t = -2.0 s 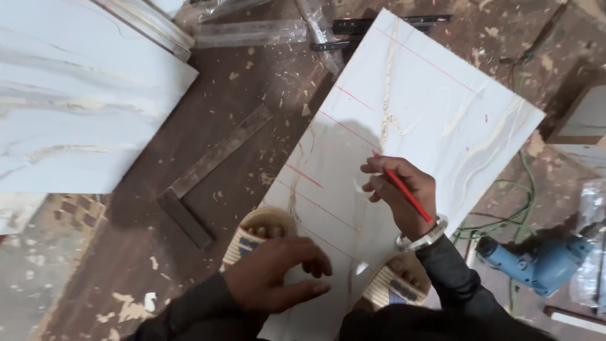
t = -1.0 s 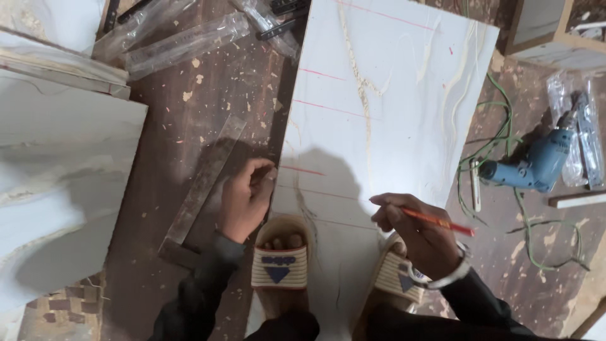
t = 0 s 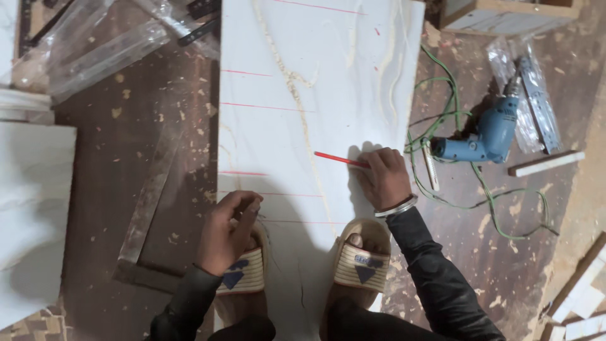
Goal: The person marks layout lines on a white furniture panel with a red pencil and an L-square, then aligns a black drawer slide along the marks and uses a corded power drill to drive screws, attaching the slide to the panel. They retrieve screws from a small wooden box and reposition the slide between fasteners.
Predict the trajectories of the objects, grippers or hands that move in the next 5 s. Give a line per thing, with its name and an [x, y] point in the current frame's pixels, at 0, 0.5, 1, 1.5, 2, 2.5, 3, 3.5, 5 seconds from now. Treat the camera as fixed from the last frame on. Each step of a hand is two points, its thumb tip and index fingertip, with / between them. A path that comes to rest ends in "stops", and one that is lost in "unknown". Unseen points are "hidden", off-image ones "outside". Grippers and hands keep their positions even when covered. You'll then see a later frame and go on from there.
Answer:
blue corded power drill: [490, 133] [490, 133] [490, 133] [490, 133] [491, 126] [475, 151] stops
short white laminated wood strip: [546, 164] [546, 164] [546, 164] [560, 162] [524, 160] stops
thin black slide rail: [201, 31] [201, 31] [201, 31] [201, 31] [201, 31] [201, 31] [201, 31] [205, 28] [177, 62]
left hand: [256, 208]/[258, 201] [231, 202]/[235, 195] [241, 206]/[243, 200] [240, 209]/[243, 202] [255, 198]/[255, 194] [204, 172]/[201, 162] [201, 94]/[180, 61] [194, 45]/[182, 28] [182, 149]/[224, 159]
right hand: [357, 169]/[363, 159] [358, 177]/[369, 151] [418, 163]/[432, 151] [517, 152]/[550, 158] [472, 121]/[519, 125] [464, 160]/[506, 132] [314, 190]/[319, 163] [324, 210]/[326, 192] [245, 192]/[220, 161]

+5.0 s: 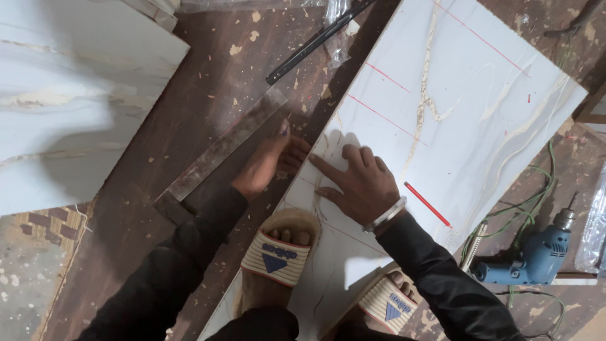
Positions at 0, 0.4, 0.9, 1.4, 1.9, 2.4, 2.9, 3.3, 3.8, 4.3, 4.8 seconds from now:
left hand: [282, 127]/[308, 151] [272, 127]/[308, 151] [262, 128]/[309, 153] [260, 129]/[308, 154] [255, 131]/[309, 155] [258, 133]/[308, 155] [252, 160]/[255, 155] [280, 170]/[283, 161] [292, 159]/[302, 156] [285, 163]/[290, 157] [208, 184]/[200, 176]
right hand: [321, 196]/[314, 157] [321, 198]/[314, 157] [326, 202]/[318, 159] [332, 205]/[325, 163] [332, 212]/[327, 164] [329, 205]/[326, 164] [394, 217]/[401, 213] [372, 249]/[392, 259] [370, 245]/[387, 253] [371, 240]/[377, 237] [431, 218]/[447, 208]

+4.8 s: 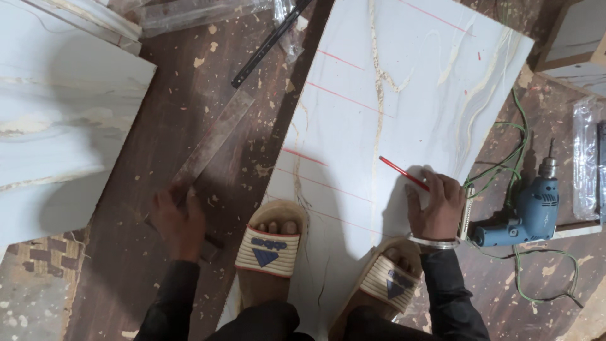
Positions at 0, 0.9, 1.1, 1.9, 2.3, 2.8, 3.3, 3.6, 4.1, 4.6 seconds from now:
red pencil: [407, 175] [392, 156] [363, 154] [322, 161] [327, 159] [323, 159] [324, 160] [327, 160] [373, 193] [378, 208]
left hand: [192, 191]/[184, 184] [278, 171]/[273, 162] [279, 171]/[275, 164] [279, 172]/[274, 163] [279, 173]/[275, 164] [280, 174]/[275, 166] [279, 172]/[275, 165] [280, 173]/[276, 166] [275, 173]/[272, 165] [280, 166]/[291, 152]
right hand: [412, 187]/[425, 174] [385, 166]/[378, 162] [346, 150]/[351, 146] [306, 148]/[300, 143] [312, 146]/[305, 142] [310, 146]/[304, 141] [309, 147]/[303, 142] [311, 147]/[304, 141] [369, 185]/[358, 172] [354, 213]/[364, 184]

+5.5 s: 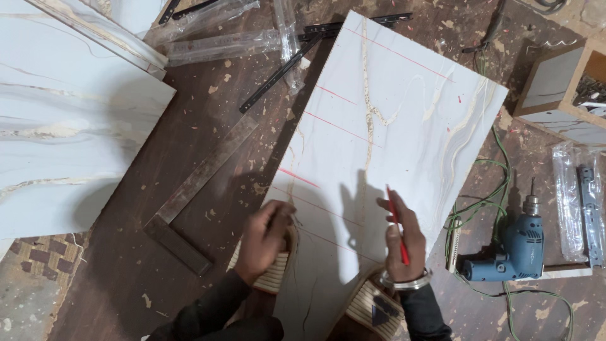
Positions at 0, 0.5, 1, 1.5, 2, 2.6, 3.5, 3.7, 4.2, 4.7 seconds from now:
red pencil: [398, 225] [373, 233] [336, 217] [379, 206] [440, 217] [462, 231] [471, 223] [460, 230] [465, 234] [485, 236]
left hand: [286, 211]/[295, 211] [228, 200]/[230, 195] [299, 246]/[294, 246] [298, 216]/[296, 215] [239, 190]/[235, 176] [184, 208]/[155, 199] [192, 198]/[169, 180] [191, 194]/[170, 177] [253, 114]/[242, 83] [256, 100]/[267, 70]
right hand: [394, 223]/[394, 191] [360, 229]/[360, 196] [329, 213]/[322, 192] [365, 208]/[357, 184] [432, 210]/[442, 188] [447, 228]/[468, 207] [442, 233]/[467, 214] [436, 238]/[465, 212] [440, 231]/[477, 208] [473, 226]/[510, 213]

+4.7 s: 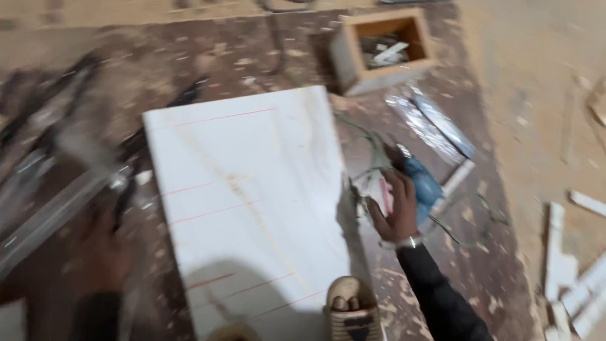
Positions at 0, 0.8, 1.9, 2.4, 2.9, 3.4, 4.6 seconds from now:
black telescopic drawer slide: [443, 125] [428, 125] [266, 241] [244, 252] [277, 231] [279, 248] [257, 280]
clear plastic sleeve: [438, 119] [419, 115] [236, 243] [2, 312] [126, 269] [99, 302] [99, 302]
left hand: [121, 231]/[110, 199] [281, 227]/[275, 177] [186, 237]/[194, 225] outside [219, 263]/[147, 244] [241, 270]/[242, 269] [251, 274]/[251, 265]
right hand: [370, 199]/[385, 171] [422, 132]/[435, 119] [302, 260]/[276, 230] [259, 274]/[254, 270] [279, 252]/[276, 243] [278, 259]/[273, 264] [261, 288]/[254, 265]

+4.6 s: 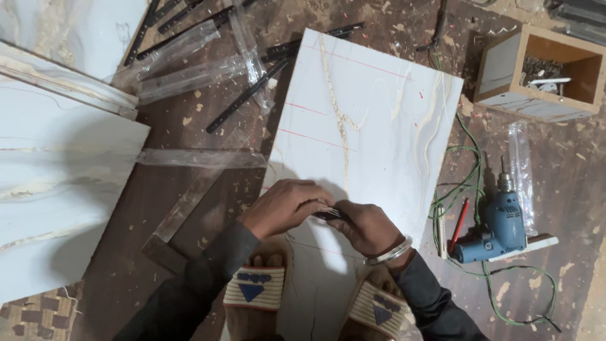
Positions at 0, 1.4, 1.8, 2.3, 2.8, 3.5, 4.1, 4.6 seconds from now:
short white laminated wood strip: [533, 245] [533, 245] [533, 245] [533, 245] [533, 245] [368, 203] [264, 176] [262, 193]
black telescopic drawer slide: [329, 213] [374, 198] [437, 178] [344, 211] [346, 223] [577, 262] [339, 207] [335, 218]
thin black inner slide rail: hidden [290, 183] [184, 98] [190, 76] stops
left hand: [326, 206]/[327, 200] [280, 188]/[292, 186] [181, 105]/[186, 102] [302, 186]/[307, 175] [299, 199]/[301, 182] [287, 195]/[289, 185] [269, 192]/[262, 173] [261, 207]/[256, 201]
right hand: [328, 221]/[330, 201] [381, 211]/[383, 189] [457, 208]/[463, 190] [359, 230]/[362, 212] [348, 237]/[352, 217] [563, 254]/[567, 259] [338, 226]/[348, 201] [345, 230]/[345, 208]

